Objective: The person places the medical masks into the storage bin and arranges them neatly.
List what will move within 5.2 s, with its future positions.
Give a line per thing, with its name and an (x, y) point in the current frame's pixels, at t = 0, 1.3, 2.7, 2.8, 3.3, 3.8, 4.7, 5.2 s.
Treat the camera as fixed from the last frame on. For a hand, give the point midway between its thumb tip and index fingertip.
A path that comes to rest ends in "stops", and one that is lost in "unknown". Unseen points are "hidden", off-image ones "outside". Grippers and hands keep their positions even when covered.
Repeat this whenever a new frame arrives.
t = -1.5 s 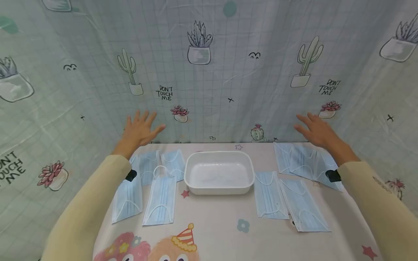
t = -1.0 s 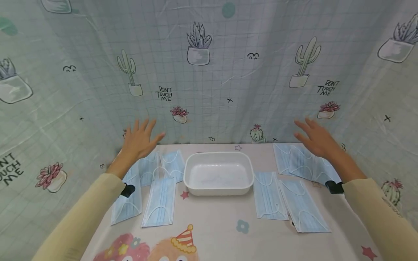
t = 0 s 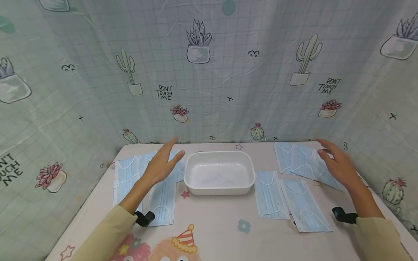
light blue medical mask: (327, 170) (327, 170) (331, 168) (331, 167) (330, 169) (330, 169) (327, 163) (325, 159)
left hand: (178, 145) (183, 152) (190, 157) stops
right hand: (320, 145) (350, 165) (346, 173) (345, 173) (341, 173) (337, 171) (332, 164) unknown

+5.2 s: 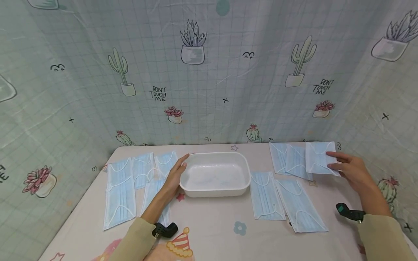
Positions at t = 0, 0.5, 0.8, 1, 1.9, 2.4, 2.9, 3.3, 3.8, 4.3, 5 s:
light blue medical mask: (320, 160) (319, 155) (316, 154) (313, 153) (303, 150) (297, 150) (287, 151) (275, 151) (260, 154) (240, 157) (226, 159)

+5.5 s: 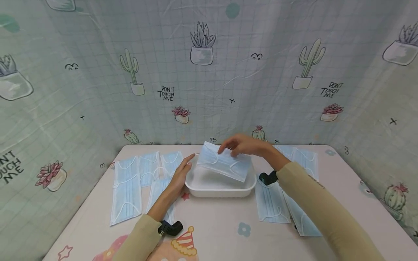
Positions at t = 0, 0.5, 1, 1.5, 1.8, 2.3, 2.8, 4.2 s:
light blue medical mask: (223, 162) (221, 172) (220, 174) (221, 175) (221, 176) stops
right hand: (224, 155) (218, 164) (216, 167) (217, 166) (217, 168) (216, 169) (217, 169) (219, 160)

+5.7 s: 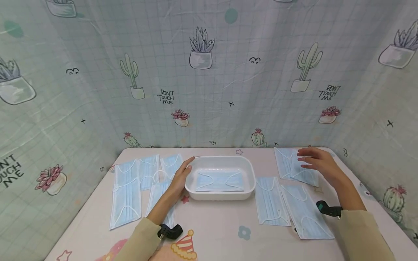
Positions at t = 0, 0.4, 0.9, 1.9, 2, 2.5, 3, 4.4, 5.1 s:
light blue medical mask: (304, 168) (304, 168) (304, 168) (307, 171) (308, 171) (313, 173) (315, 173) (316, 174) (313, 172)
right hand: (300, 155) (313, 158) (319, 166) (321, 172) (322, 172) (324, 171) (323, 172) (316, 169) (315, 169)

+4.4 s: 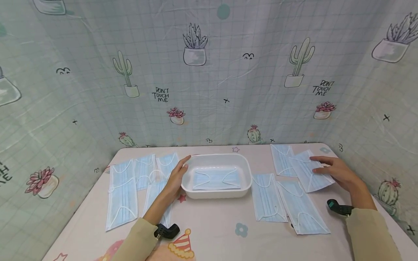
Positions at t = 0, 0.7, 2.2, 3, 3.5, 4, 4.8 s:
light blue medical mask: (312, 170) (309, 168) (301, 156) (288, 157) (274, 153) (253, 154) (228, 158)
right hand: (312, 165) (310, 165) (304, 153) (290, 152) (274, 149) (253, 148) (226, 153)

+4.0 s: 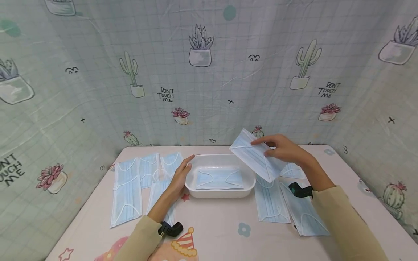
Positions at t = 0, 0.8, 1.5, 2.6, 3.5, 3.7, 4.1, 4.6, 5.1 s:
light blue medical mask: (258, 155) (233, 158) (223, 173) (220, 178) stops
right hand: (257, 149) (231, 154) (219, 168) (216, 174) (216, 170) (215, 169) (212, 168) (215, 163) (233, 149)

